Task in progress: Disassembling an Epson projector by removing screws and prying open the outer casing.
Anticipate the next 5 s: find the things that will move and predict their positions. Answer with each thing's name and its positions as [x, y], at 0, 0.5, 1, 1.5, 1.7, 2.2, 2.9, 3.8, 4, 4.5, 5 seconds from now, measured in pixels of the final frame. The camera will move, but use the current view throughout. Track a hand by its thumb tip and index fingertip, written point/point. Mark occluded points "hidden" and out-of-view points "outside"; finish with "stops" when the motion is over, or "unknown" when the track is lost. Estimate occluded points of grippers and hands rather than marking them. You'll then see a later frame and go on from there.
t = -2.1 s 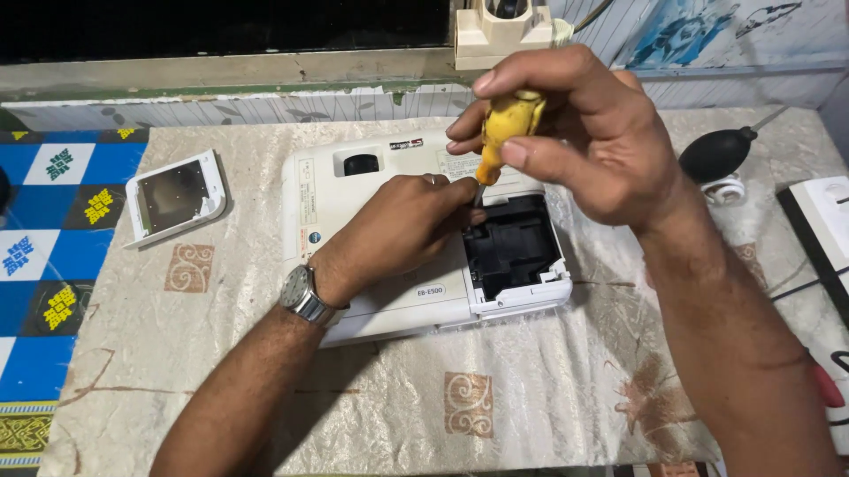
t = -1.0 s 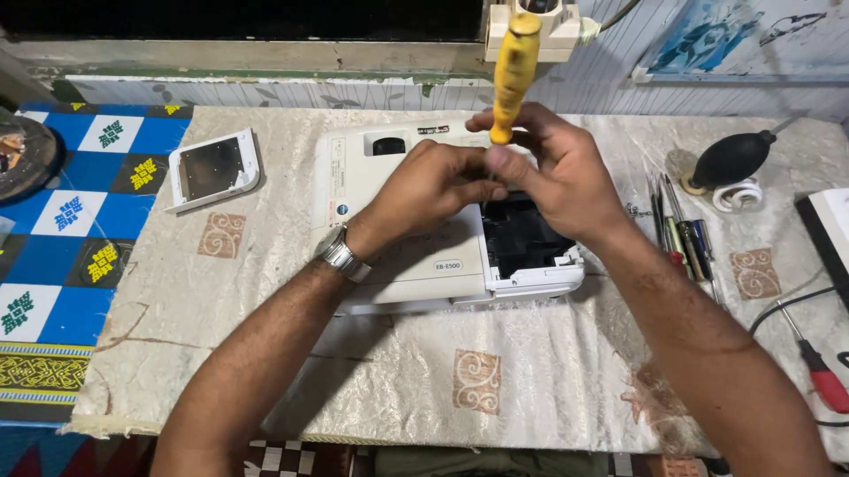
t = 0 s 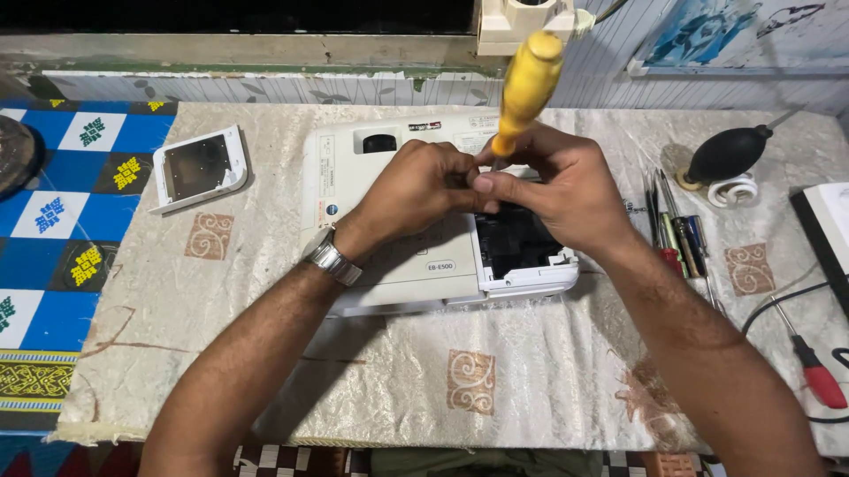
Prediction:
yellow-handled screwdriver: [513, 122] [538, 100] [548, 151] [528, 166] [524, 171] [520, 191] [539, 156] [517, 152] [519, 162] [521, 166] [504, 165]
left hand: [496, 211]/[485, 195] [502, 200]/[494, 193] [505, 238]/[490, 232] [488, 244]/[489, 232] [486, 243]/[495, 226] [494, 246]/[473, 250] [502, 247]/[473, 242] [502, 244]/[471, 244] [503, 247]/[477, 244] [510, 259]/[482, 242] [493, 248]/[483, 242]
right hand: [482, 175]/[488, 150] [517, 155]/[535, 95] [530, 195]/[536, 99] [510, 189]/[526, 108] [505, 200]/[521, 116] [525, 199]/[519, 112] [591, 126]/[517, 156] [560, 143]/[505, 134] [561, 140]/[483, 160] [485, 224]/[492, 192] [481, 226]/[489, 210]

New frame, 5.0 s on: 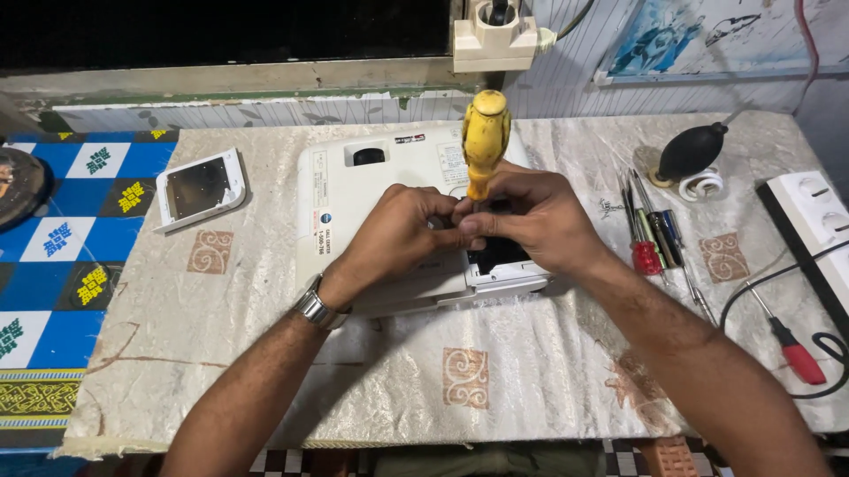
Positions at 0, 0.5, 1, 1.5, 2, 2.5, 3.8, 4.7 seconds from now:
yellow-handled screwdriver: [482, 166] [476, 161] [485, 155] [487, 152] [513, 141] [484, 89] [530, 156] [518, 129]
black projector lamp module: [501, 245] [501, 245] [501, 245] [501, 245] [501, 245] [500, 231] [496, 232] [499, 220]
left hand: [477, 242]/[468, 238] [484, 253]/[469, 242] [485, 252]/[471, 240] [483, 250]/[474, 243] [490, 242]/[482, 229] [435, 183]/[442, 189] [451, 202]/[451, 207] [439, 197]/[432, 208]
right hand: [464, 222]/[470, 206] [464, 222]/[470, 206] [471, 220]/[474, 207] [477, 220]/[464, 204] [490, 210]/[473, 157] [512, 254]/[502, 210] [509, 253]/[511, 213] [515, 249]/[514, 202]

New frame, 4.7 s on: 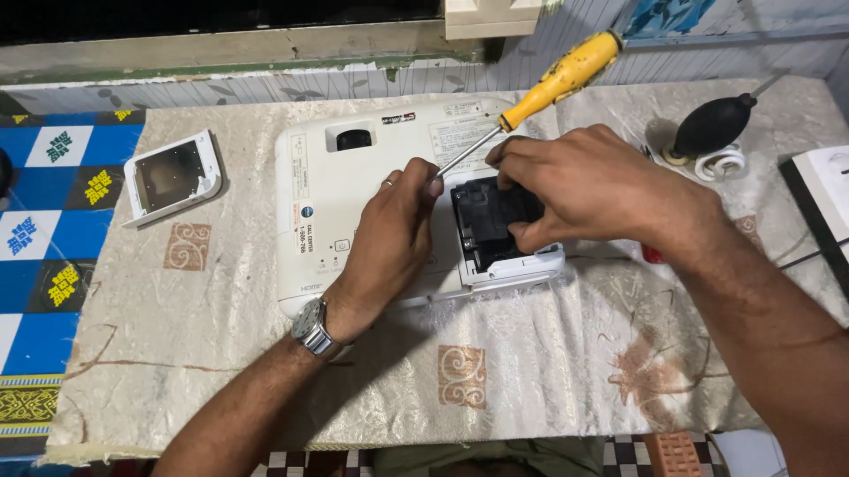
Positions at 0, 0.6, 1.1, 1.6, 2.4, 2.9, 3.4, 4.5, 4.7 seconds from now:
yellow-handled screwdriver: [524, 109] [490, 83] [505, 94] [521, 99] [655, 79] [599, 170] [592, 176] [526, 175] [525, 179]
black projector lamp module: [501, 215] [614, 124] [593, 107] stops
left hand: [433, 188]/[426, 201] [423, 176]/[420, 191] [427, 181]/[424, 197] [433, 184]/[430, 195] [392, 149]/[400, 120] [514, 266]/[520, 250] [513, 270]/[517, 262] [516, 276]/[501, 273] [512, 280]/[493, 278]
right hand: [519, 243]/[518, 190] [629, 139]/[648, 96] [607, 117]/[613, 77] [607, 102]/[600, 56] [707, 58]/[727, 17] [573, 168]/[651, 73] [571, 174]/[637, 76] [547, 203]/[500, 165] [550, 177]/[489, 194]

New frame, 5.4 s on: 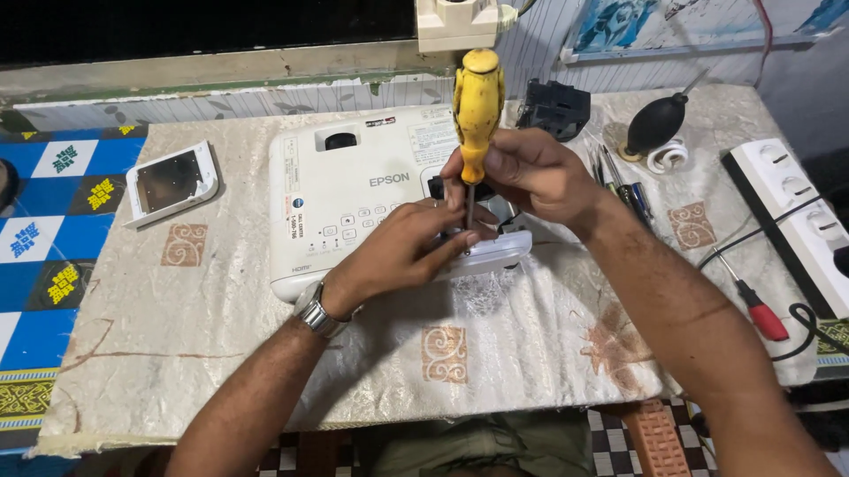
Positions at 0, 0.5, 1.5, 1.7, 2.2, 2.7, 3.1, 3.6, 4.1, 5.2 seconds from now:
yellow-handled screwdriver: [474, 148] [477, 163] [571, 119] [604, 97] [569, 124] [574, 158] [583, 161] [568, 153] stops
left hand: [486, 242]/[477, 246] [486, 249]/[474, 242] [481, 237]/[491, 223] [509, 227]/[522, 211] [530, 224]/[534, 215] [548, 169]/[568, 140] [575, 159]/[590, 137] [536, 175]/[555, 171] [536, 215]/[545, 205] [506, 221]/[547, 192]
right hand: [487, 168]/[449, 179] [473, 215]/[453, 188] [554, 132]/[545, 67] [578, 102]/[633, 5] [543, 145]/[565, 63] [562, 149]/[554, 102] [570, 167]/[558, 125] [561, 141]/[549, 83] [578, 137]/[567, 88] [564, 151]/[559, 64]

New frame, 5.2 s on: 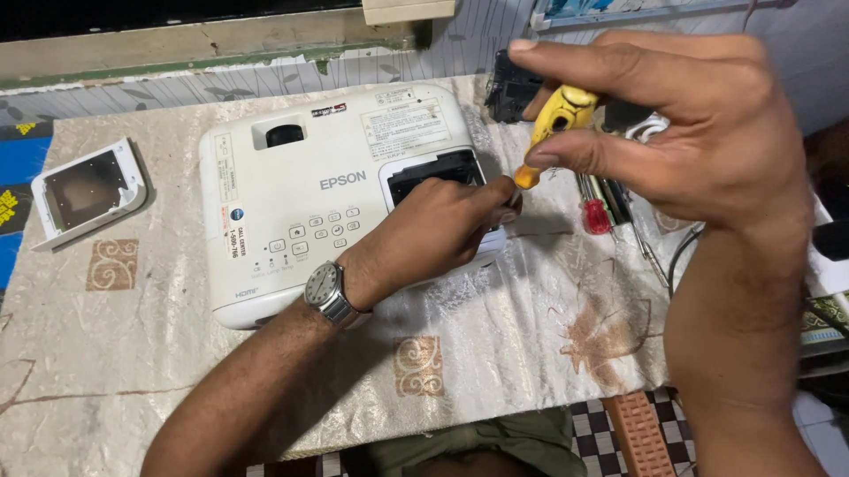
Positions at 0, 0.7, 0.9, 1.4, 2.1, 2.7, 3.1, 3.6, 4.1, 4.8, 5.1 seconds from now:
yellow-handled screwdriver: [541, 148] [530, 152] [530, 148] [528, 142] [520, 148] [541, 149] [549, 163] [563, 155] [542, 160] [541, 150] [533, 148]
left hand: [472, 224]/[516, 192] [497, 217]/[512, 202] [497, 217]/[505, 204] [499, 213]/[502, 190] [526, 213]/[518, 163] [494, 219]/[513, 198] [477, 221]/[515, 209] [473, 225]/[517, 201] [486, 219]/[512, 212] [517, 221]/[517, 205] [524, 218]/[492, 205]
right hand: [531, 164]/[520, 53] [538, 138]/[510, 63] [561, 124]/[518, 78] [545, 116]/[496, 61] [511, 139]/[509, 43] [539, 144]/[544, 53] [527, 180]/[552, 111] [503, 156]/[554, 108] [534, 162]/[528, 82] [582, 193]/[515, 59] [518, 213]/[495, 172]

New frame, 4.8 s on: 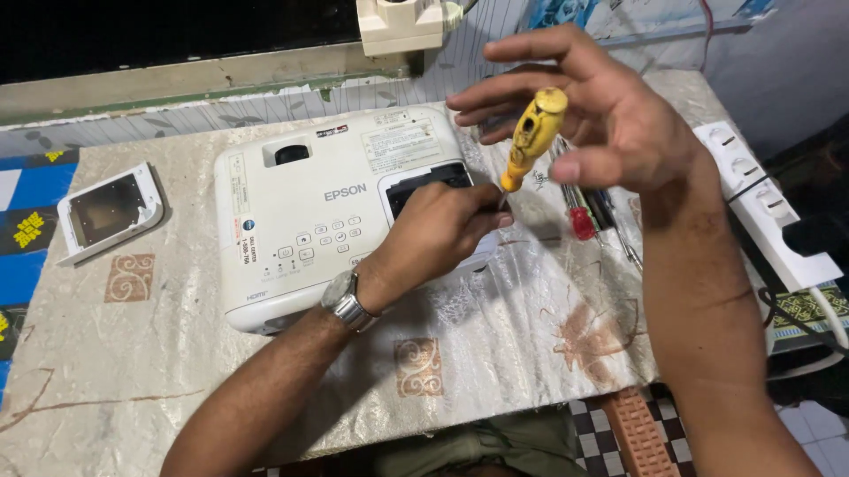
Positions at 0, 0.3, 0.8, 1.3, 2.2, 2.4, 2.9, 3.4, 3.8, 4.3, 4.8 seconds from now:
yellow-handled screwdriver: [524, 154] [517, 152] [536, 159] [555, 122] [667, 91] [654, 110] [626, 182] [574, 321] [558, 376] [549, 366] [549, 368]
left hand: [506, 218]/[506, 204] [513, 216]/[483, 207] [512, 231]/[489, 224] [465, 209]/[499, 197] [514, 167]/[535, 172] [537, 161]/[543, 159] [501, 185]/[511, 181] [484, 261]/[474, 219] [503, 269]/[476, 221] [493, 261]/[477, 224] [494, 259]/[479, 224]
right hand: [552, 176]/[491, 70] [505, 208]/[483, 172] [494, 214]/[495, 191] [528, 172]/[532, 116] [621, 110]/[645, 87] [618, 125]/[639, 102] [594, 193]/[606, 157] [594, 369]/[559, 289] [562, 395]/[546, 343] [556, 378]/[536, 332] [549, 372]/[536, 330]

